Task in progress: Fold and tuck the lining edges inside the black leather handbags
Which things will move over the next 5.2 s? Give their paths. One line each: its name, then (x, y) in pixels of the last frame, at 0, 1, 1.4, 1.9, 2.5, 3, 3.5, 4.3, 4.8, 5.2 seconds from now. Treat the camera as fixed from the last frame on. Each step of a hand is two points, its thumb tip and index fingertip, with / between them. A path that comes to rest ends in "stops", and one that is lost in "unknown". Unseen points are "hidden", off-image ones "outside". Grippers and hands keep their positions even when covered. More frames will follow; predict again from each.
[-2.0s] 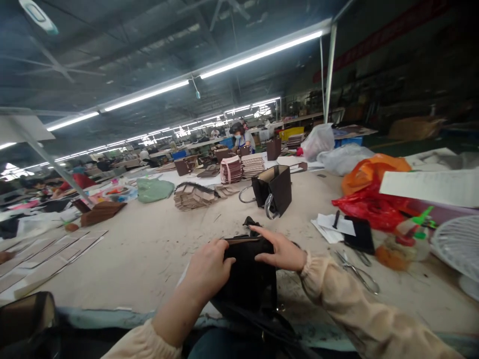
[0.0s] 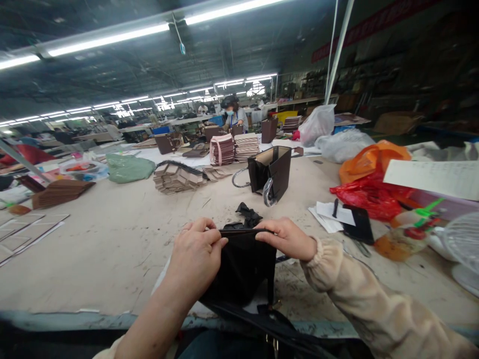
black leather handbag: (242, 276) (241, 274) (241, 273) (244, 272) (243, 277) (240, 283) (239, 278) (235, 275) (234, 280) (233, 286)
left hand: (222, 238)/(221, 248) (222, 236)/(220, 247) (221, 235)/(220, 245) (223, 233)/(221, 242) (222, 232)/(220, 239) (219, 234)/(216, 242) (219, 236)/(214, 243) (211, 231)/(207, 241) (210, 232)/(207, 242) (207, 234)/(205, 244)
right hand: (256, 236)/(253, 237) (266, 223)/(267, 237) (250, 236)/(245, 230) (250, 235)/(250, 235) (249, 240)/(249, 236) (230, 235)/(233, 234) (233, 232)/(243, 236) (234, 232)/(245, 236) (234, 233)/(241, 236) (216, 234)/(228, 240)

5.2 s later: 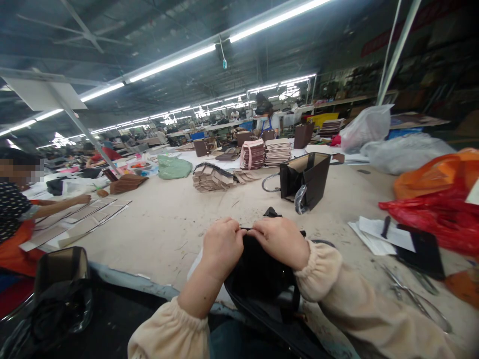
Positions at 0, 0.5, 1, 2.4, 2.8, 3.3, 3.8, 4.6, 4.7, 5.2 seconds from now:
black leather handbag: (263, 282) (268, 283) (267, 277) (264, 283) (265, 280) (265, 284) (273, 285) (300, 291) stops
left hand: (242, 230)/(239, 239) (244, 241)/(237, 243) (234, 235)/(233, 242) (233, 231)/(232, 238) (233, 232)/(232, 240) (235, 232)/(233, 239) (228, 260)/(233, 238) (263, 235)/(265, 240) (261, 233)/(263, 239) (260, 233)/(254, 242)
right hand: (250, 232)/(260, 239) (251, 231)/(261, 236) (265, 232)/(276, 237) (245, 233)/(256, 238) (254, 234)/(260, 238) (242, 232)/(251, 236) (253, 235)/(260, 234) (279, 236)/(294, 245) (278, 237)/(294, 245) (275, 236)/(291, 247)

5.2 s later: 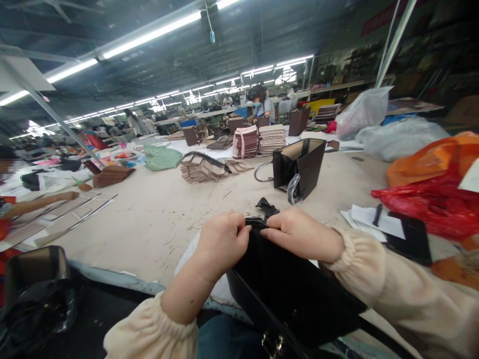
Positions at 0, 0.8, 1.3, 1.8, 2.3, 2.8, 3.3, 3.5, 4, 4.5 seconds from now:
left hand: (247, 227)/(240, 238) (251, 226)/(244, 237) (231, 257)/(228, 221) (225, 240)/(224, 221) (237, 232)/(240, 230) (242, 233)/(243, 239) (241, 238)/(244, 235) (238, 234)/(240, 236) (240, 227)/(237, 236) (238, 226)/(235, 236)
right hand: (263, 230)/(280, 242) (261, 225)/(275, 233) (259, 227)/(268, 233) (261, 222)/(269, 229) (261, 221)/(269, 228) (263, 220)/(270, 227) (262, 220)/(270, 228) (262, 220)/(270, 229) (261, 220)/(270, 228) (259, 223)/(266, 226)

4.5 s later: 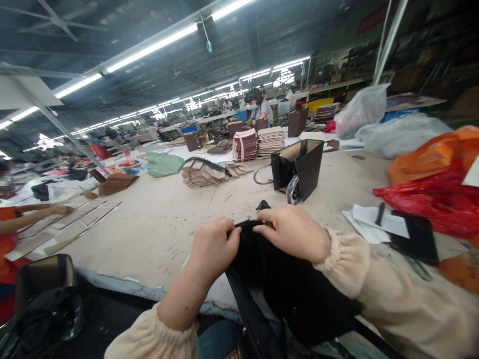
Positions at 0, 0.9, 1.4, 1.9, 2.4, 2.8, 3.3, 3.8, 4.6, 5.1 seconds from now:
black leather handbag: (286, 293) (287, 289) (290, 289) (286, 289) (282, 291) (278, 295) (284, 295) (283, 303) stops
left hand: (236, 230)/(233, 240) (237, 229)/(234, 239) (238, 227)/(235, 238) (237, 230)/(234, 241) (238, 243)/(228, 219) (219, 248)/(224, 227) (222, 244)/(226, 238) (222, 240)/(229, 240) (226, 239)/(232, 235) (226, 238)/(230, 243)
right hand: (256, 227)/(264, 229) (252, 222)/(261, 226) (249, 231)/(249, 220) (247, 226)/(250, 226) (246, 223)/(253, 226) (246, 224)/(254, 227) (252, 227)/(252, 227) (237, 241)/(238, 233) (240, 232)/(244, 232) (239, 231)/(247, 229)

